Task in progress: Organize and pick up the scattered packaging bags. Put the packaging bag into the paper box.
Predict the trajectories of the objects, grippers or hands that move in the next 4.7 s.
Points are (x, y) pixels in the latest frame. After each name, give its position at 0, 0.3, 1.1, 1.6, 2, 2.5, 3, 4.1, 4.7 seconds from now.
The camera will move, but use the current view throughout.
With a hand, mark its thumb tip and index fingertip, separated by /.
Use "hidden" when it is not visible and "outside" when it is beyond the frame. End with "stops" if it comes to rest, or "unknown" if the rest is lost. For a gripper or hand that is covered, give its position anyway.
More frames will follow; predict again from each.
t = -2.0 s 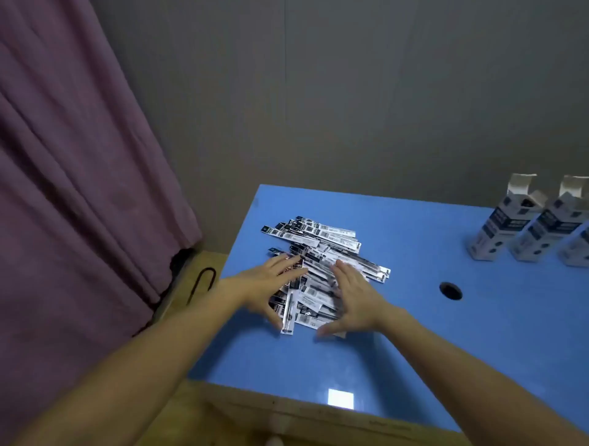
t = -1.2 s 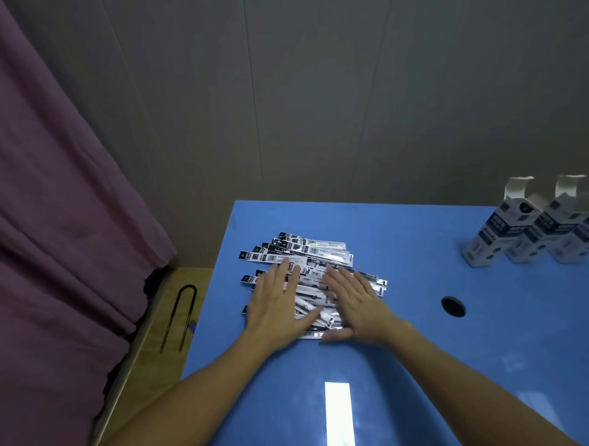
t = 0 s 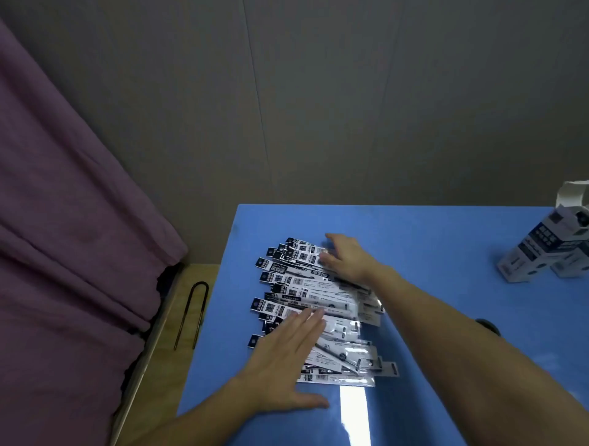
pile of black-and-white packaging bags: (318, 308) (316, 307) (324, 321) (332, 322) stops
small bunch of packaging bags: hidden hidden hidden (306, 343) (292, 356) (289, 346) (285, 325) (387, 267) (506, 244)
left hand: (331, 398)/(323, 318) (327, 360)/(312, 301) (242, 303)/(230, 315) (299, 331)/(286, 343) (281, 335)/(267, 336) (293, 329)/(266, 319) (289, 304)/(267, 296) (402, 259)/(395, 266) (522, 237)/(513, 246)
right hand: (321, 256)/(328, 240) (324, 271)/(321, 253) (375, 276)/(371, 256) (385, 290)/(376, 274) (381, 288)/(375, 274) (375, 288)/(370, 273) (373, 288)/(369, 272) (471, 299)/(472, 280) (580, 282)/outside

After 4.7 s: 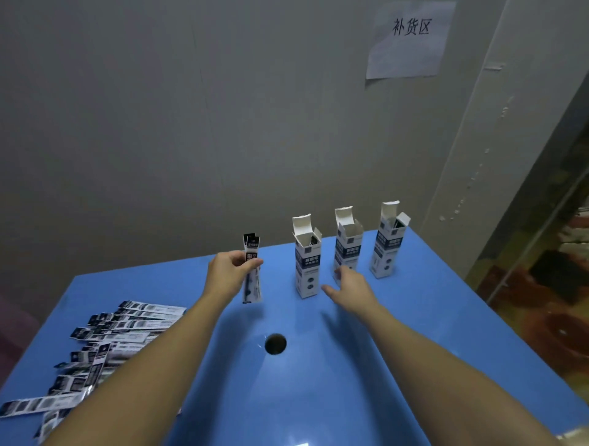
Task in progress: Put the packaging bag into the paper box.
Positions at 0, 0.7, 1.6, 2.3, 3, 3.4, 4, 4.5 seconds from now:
open white-and-navy paper box: (308, 264) (310, 264) (311, 293) (317, 312) (330, 317) (345, 324) (384, 312) (354, 290)
small bunch of packaging bags: (251, 268) (258, 250) (302, 214) (320, 258) (327, 281) hidden hidden hidden
left hand: (261, 260)/(257, 268) (264, 242)/(264, 250) (312, 212)/(308, 206) (335, 257)/(326, 253) (339, 302)/(327, 283) (345, 296)/(347, 281) (332, 304)/(333, 300) (315, 332)/(319, 319)
right hand: (322, 286)/(338, 273) (301, 267)/(309, 252) (297, 301)/(305, 266) (304, 316)/(318, 287) (315, 327)/(322, 293) (331, 334)/(340, 301) (383, 331)/(382, 303) (404, 390)/(406, 369)

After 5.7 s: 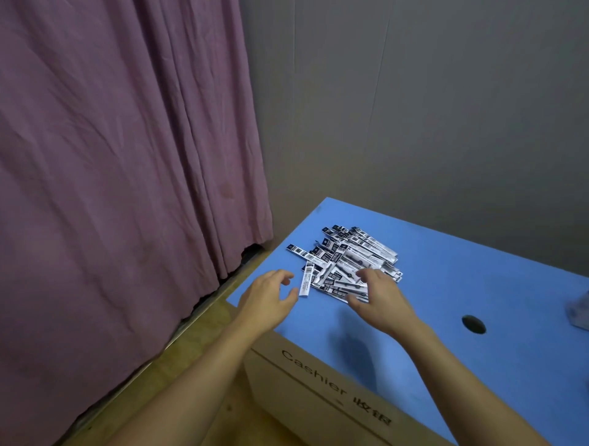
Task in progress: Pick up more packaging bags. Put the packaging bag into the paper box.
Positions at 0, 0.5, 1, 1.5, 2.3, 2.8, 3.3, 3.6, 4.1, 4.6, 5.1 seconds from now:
small bunch of packaging bags: hidden hidden hidden hidden (312, 254) (307, 253) (309, 240) (326, 233) (410, 255) (574, 345) outside
left hand: (295, 286)/(293, 273) (315, 247)/(314, 242) (335, 234)/(330, 238) (340, 261)/(329, 252) (315, 250)/(305, 254) (311, 249)/(302, 251) (314, 239)/(308, 238) (331, 231)/(324, 225) (415, 258)/(414, 253) (580, 346)/(579, 345) outside
right hand: (349, 294)/(358, 272) (355, 258)/(364, 243) (384, 252)/(390, 241) (385, 251)/(393, 242) (371, 242)/(375, 233) (371, 240)/(377, 231) (358, 239)/(361, 230) (362, 249)/(371, 242) (446, 307)/(467, 307) outside outside

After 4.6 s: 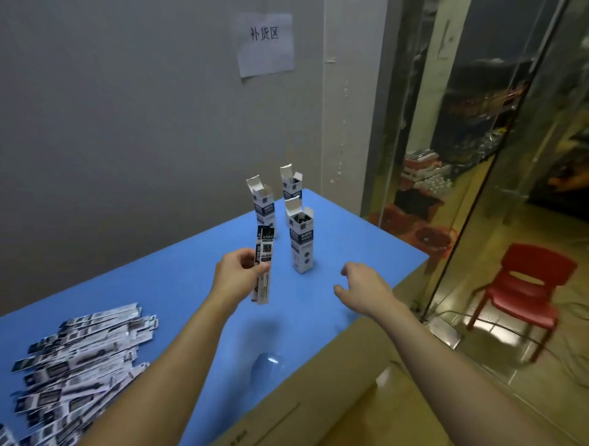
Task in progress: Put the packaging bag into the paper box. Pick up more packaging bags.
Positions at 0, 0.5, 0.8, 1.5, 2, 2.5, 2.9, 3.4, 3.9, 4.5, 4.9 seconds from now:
open white-and-navy paper box: (302, 242) (302, 242) (302, 242) (302, 242) (301, 238) (305, 230) (308, 229) (307, 231) (296, 236) stops
small bunch of packaging bags: (263, 265) (300, 236) (295, 220) (279, 202) (288, 199) (300, 174) (310, 184) (309, 201) hidden hidden hidden
left hand: (265, 263)/(264, 263) (303, 236)/(303, 234) (299, 221)/(298, 215) (283, 204)/(281, 197) (291, 198)/(286, 193) (302, 176)/(300, 167) (313, 185)/(310, 180) (315, 205)/(305, 199) (300, 218)/(289, 211) (287, 292)/(271, 292) (252, 343)/(229, 352)
right hand: (335, 284)/(344, 270) (365, 258)/(367, 246) (355, 243)/(356, 232) (324, 235)/(309, 215) (309, 238)/(298, 228) (313, 228)/(298, 217) (316, 225)/(303, 216) (316, 228)/(301, 218) (316, 240)/(308, 229) (307, 258)/(294, 253) (271, 299)/(257, 294)

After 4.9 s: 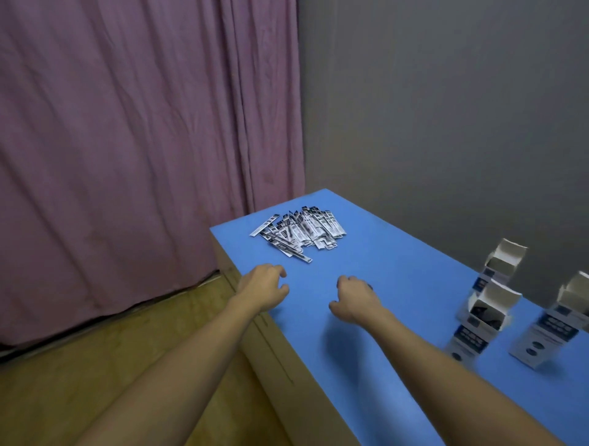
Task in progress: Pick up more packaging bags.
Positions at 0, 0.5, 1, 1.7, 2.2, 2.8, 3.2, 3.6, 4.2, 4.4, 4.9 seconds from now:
small bunch of packaging bags: hidden hidden hidden (266, 220) (258, 222) (272, 242) (268, 232) (270, 233) (268, 229) (263, 225) (259, 210)
left hand: (287, 282)/(284, 272) (243, 250)/(243, 244) (246, 229)/(247, 230) (267, 224)/(261, 220) (257, 223)/(257, 223) (280, 231)/(273, 239) (263, 230)/(265, 230) (274, 229)/(269, 232) (263, 231)/(262, 228) (264, 225)/(262, 224) (265, 210)/(258, 210)
right hand: (335, 299)/(342, 289) (285, 259)/(293, 252) (286, 234)/(292, 230) (300, 219)/(304, 217) (298, 218)/(303, 216) stops

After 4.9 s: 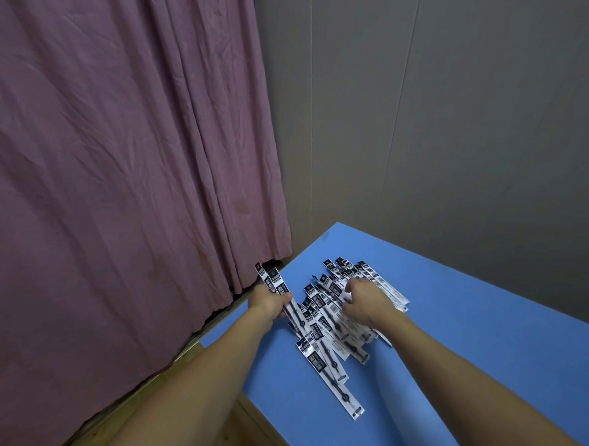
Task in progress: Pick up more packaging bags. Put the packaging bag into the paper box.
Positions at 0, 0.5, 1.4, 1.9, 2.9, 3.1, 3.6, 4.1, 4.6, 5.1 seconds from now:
small bunch of packaging bags: (282, 298) (295, 294) (430, 389) outside outside outside outside outside outside hidden
left hand: (291, 296)/(279, 297) (302, 298)/(295, 294) (431, 393)/(427, 395) outside outside outside outside outside outside outside
right hand: (347, 300)/(348, 291) (353, 306)/(355, 295) outside outside outside outside outside outside outside outside

